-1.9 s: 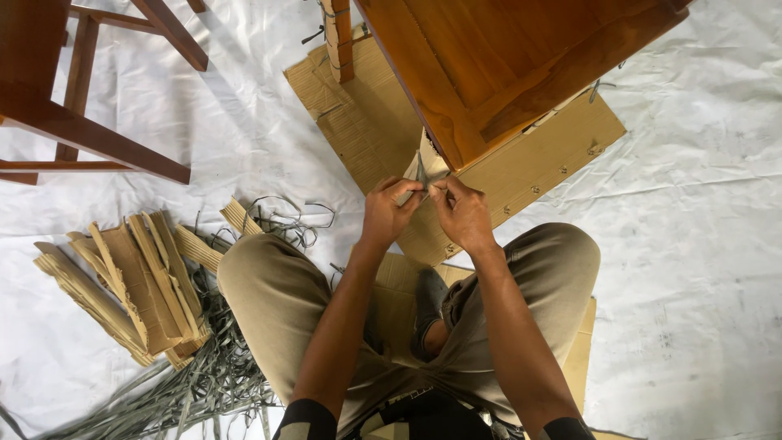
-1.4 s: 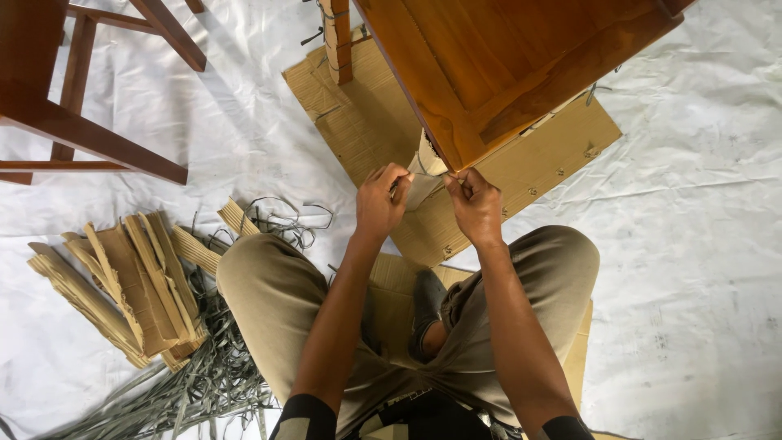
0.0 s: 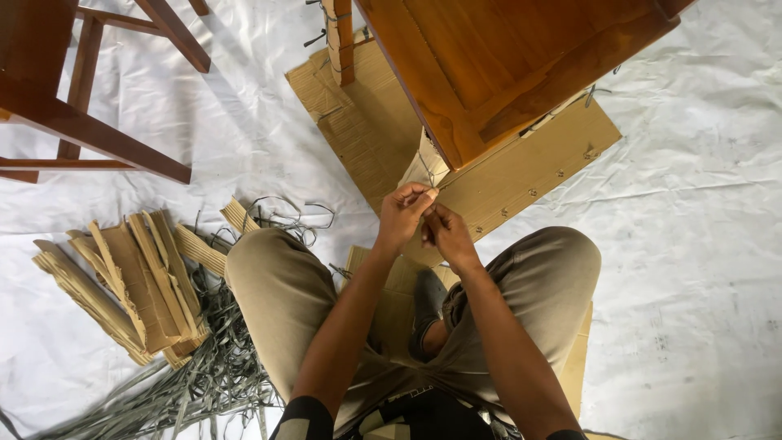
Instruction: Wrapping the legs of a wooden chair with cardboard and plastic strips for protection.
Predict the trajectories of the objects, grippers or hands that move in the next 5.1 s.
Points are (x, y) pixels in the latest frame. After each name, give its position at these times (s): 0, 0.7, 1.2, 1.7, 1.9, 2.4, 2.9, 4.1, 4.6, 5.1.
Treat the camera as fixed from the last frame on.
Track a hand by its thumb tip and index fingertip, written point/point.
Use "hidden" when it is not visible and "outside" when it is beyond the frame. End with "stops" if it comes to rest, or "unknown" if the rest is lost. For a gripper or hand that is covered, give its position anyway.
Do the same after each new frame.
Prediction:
left hand: (434, 195)/(436, 195) (424, 207)/(432, 196) (418, 191)/(418, 191) (426, 176)/(427, 181) (426, 178)/(425, 182) (428, 179)/(429, 184) (425, 185)/(425, 178) (419, 168)/(418, 169) (418, 169)/(416, 166) (436, 189)/(423, 184)
right hand: (427, 210)/(419, 220) (435, 185)/(437, 188) (429, 194)/(427, 189) (429, 189)/(428, 188) (432, 186)/(433, 187) (437, 184)/(434, 183) (434, 191)/(430, 186) (443, 204)/(446, 208) (432, 213)/(435, 214) (430, 220)/(431, 219)

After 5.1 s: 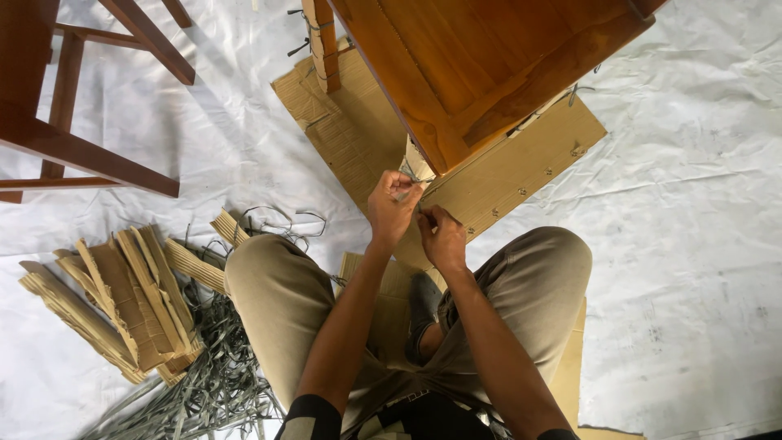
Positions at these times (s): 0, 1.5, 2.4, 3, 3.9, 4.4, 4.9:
gray plastic strip: hidden (332, 275) (334, 272) (362, 235) (377, 228) (417, 213) (406, 160)
left hand: (425, 187)/(411, 182) (325, 269)/(313, 263) (319, 254)/(310, 249) (356, 250)/(358, 245) (362, 220)/(360, 226) (383, 202)/(382, 203) (400, 155)/(400, 141)
right hand: (419, 218)/(421, 217) (341, 278)/(348, 276) (360, 272)/(361, 270) (365, 222)/(364, 227) (389, 235)/(391, 240) (461, 213)/(469, 221) (456, 155)/(456, 161)

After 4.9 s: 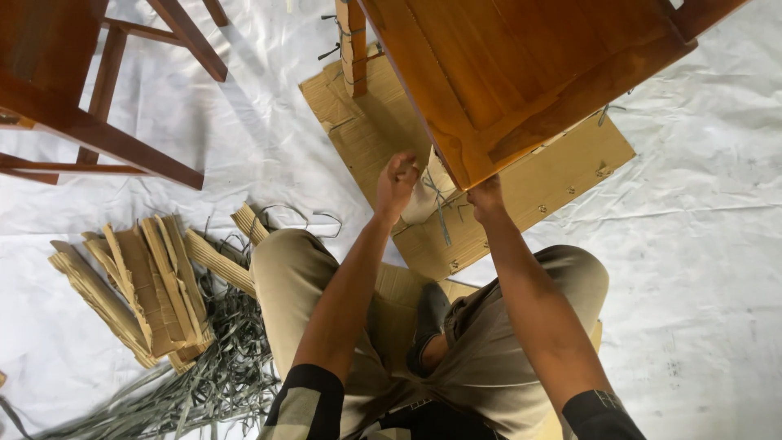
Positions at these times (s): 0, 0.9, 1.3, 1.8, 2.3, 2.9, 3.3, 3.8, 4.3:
gray plastic strip: (419, 175) (421, 198) (426, 210) (427, 214) (426, 209) (424, 215) (424, 210) (419, 209) (420, 202)
left hand: (414, 169)/(415, 156) (411, 197)/(410, 196) (416, 198)/(415, 197) (428, 206)/(427, 208) (433, 215)/(430, 217) (422, 221)/(421, 218) (424, 227)/(424, 221) (409, 217)/(413, 209) (411, 196)/(418, 200)
right hand: (470, 173)/(470, 178) (455, 190)/(460, 196) (447, 210)/(445, 214) (432, 214)/(432, 219) (422, 227)/(418, 232) (433, 219)/(433, 218) (418, 207)/(425, 206) (423, 214)/(420, 206) (420, 207)/(422, 210)

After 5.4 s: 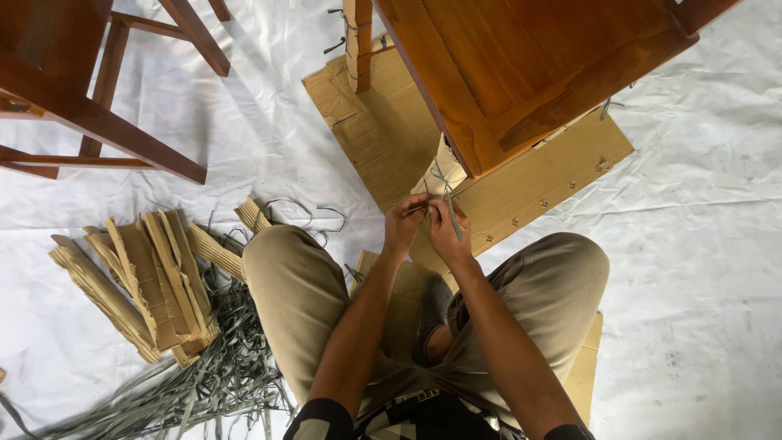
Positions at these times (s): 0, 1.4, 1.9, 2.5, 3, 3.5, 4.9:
left hand: (427, 210)/(429, 197) (417, 194)/(419, 192) (413, 192)/(417, 189) (418, 201)/(422, 196) (437, 210)/(434, 202) (431, 222)/(432, 213) (425, 198)/(427, 202)
right hand: (429, 206)/(428, 204) (447, 216)/(447, 216) (458, 206)/(458, 203) (450, 215)/(451, 208) (429, 221)/(427, 220) (433, 203)/(439, 205) (432, 201)/(434, 200)

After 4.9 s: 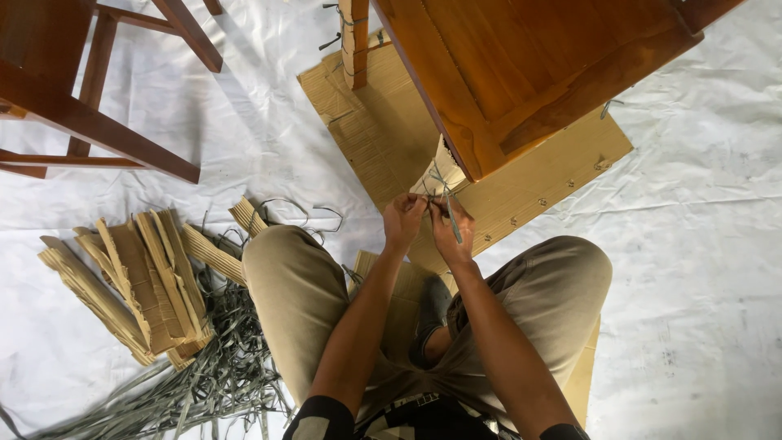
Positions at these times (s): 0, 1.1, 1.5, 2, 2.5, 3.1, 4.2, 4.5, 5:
left hand: (423, 200)/(424, 204) (426, 207)/(426, 199) (422, 206)/(426, 200) (424, 198)/(427, 195) (421, 196)/(425, 193) (441, 204)/(439, 204) (430, 206)/(424, 207) (420, 214)/(415, 214) (367, 252)/(361, 247)
right hand: (430, 204)/(432, 202) (431, 203)/(432, 200) (431, 202)/(432, 200) (438, 202)/(443, 201) (443, 207)/(453, 207) (435, 217)/(438, 217) (431, 234)/(431, 237) (427, 239)/(427, 241) (393, 254)/(394, 254)

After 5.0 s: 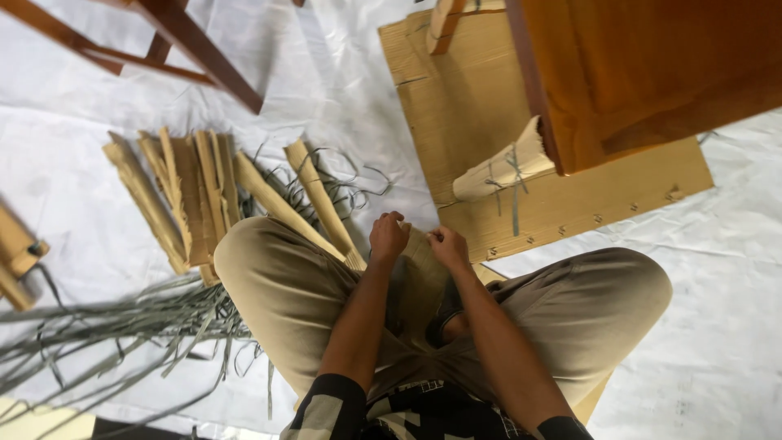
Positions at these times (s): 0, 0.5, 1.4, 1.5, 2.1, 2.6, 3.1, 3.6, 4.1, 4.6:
gray plastic strip: hidden (390, 232) (431, 219) (437, 222) (478, 234) (483, 221) (492, 217) (508, 215) (503, 214) (474, 202)
left hand: (406, 227)/(401, 221) (381, 232)/(369, 220) (434, 228)/(436, 231) (438, 233)/(440, 232) (478, 238)/(470, 232) (483, 214)/(480, 214) (471, 176)/(468, 171) (498, 150)/(507, 154) (495, 152)/(502, 158) (459, 188)/(457, 186)
right hand: (430, 236)/(430, 235) (403, 240)/(404, 239) (444, 200)/(439, 203) (453, 201)/(450, 204) (491, 217)/(490, 218) (486, 226)/(484, 238) (537, 214)/(533, 217) (526, 182)/(524, 182) (515, 182)/(513, 178) (503, 194)/(497, 203)

